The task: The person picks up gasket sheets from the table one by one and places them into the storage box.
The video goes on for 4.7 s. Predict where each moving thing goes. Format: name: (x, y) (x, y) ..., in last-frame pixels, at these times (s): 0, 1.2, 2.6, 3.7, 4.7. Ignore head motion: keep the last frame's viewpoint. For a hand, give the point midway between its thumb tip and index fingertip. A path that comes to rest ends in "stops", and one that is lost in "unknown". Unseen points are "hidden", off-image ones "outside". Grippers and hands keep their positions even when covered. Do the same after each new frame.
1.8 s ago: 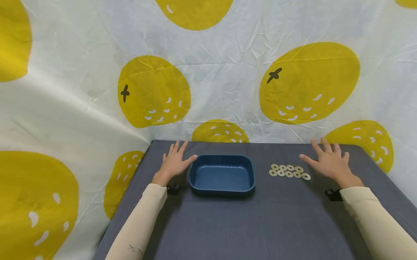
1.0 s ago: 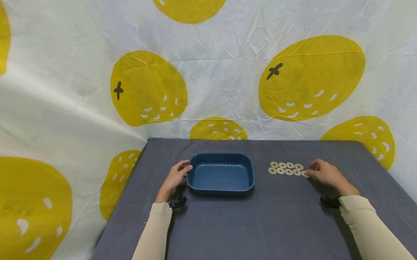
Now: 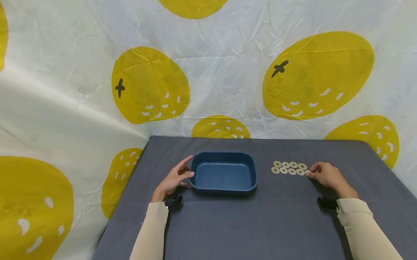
round metal washer gasket: (308, 173) (291, 165) (222, 155) (202, 161) (205, 169)
right hand: (316, 174) (293, 163) (225, 153) (207, 159) (210, 166)

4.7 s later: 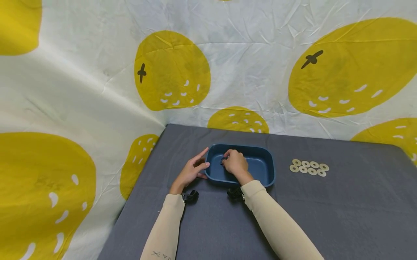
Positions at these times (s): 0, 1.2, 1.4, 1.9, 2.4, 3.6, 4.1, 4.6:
right hand: (227, 159) (242, 152) (268, 149) (326, 156) (331, 164) (331, 167) stops

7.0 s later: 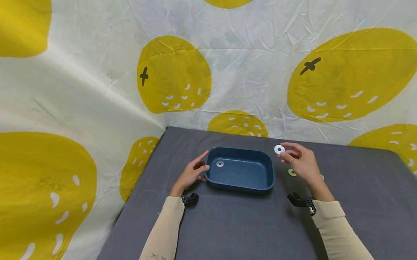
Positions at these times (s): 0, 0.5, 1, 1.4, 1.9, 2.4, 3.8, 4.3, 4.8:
round metal washer gasket: (280, 149) (260, 149) (243, 151) (233, 153) (226, 154) (225, 159) (228, 164) stops
right hand: (286, 149) (266, 148) (248, 151) (238, 153) (231, 154) (230, 159) (235, 163) (248, 153) (313, 157)

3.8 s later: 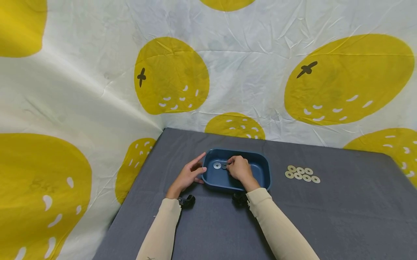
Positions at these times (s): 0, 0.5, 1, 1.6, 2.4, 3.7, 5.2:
round metal washer gasket: (315, 179) (315, 179) (315, 179) (315, 179) (315, 179) (317, 179) (309, 167)
right hand: (232, 164) (245, 154) (309, 159) (325, 172) (322, 180) (324, 180) (313, 167)

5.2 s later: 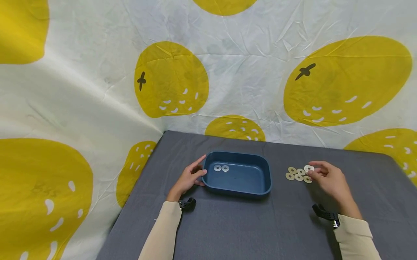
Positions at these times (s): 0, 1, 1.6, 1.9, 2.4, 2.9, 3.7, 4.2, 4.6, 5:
round metal washer gasket: (309, 169) (276, 169) (258, 170) (251, 166) (238, 161) (233, 159) (233, 165) (234, 168) stops
right hand: (313, 169) (282, 168) (264, 170) (257, 167) (243, 161) (238, 158) (238, 163) (239, 166) stops

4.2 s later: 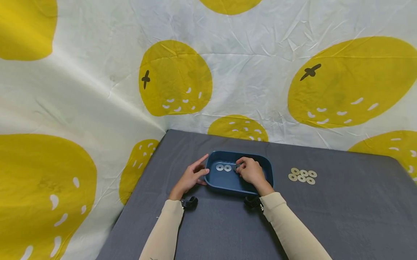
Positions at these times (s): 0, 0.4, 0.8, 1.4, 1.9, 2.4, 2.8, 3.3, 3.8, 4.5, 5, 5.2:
right hand: (242, 166) (241, 168) (241, 168) (241, 163) (265, 157) (311, 162) (321, 170) (319, 174) (320, 175) (321, 175) stops

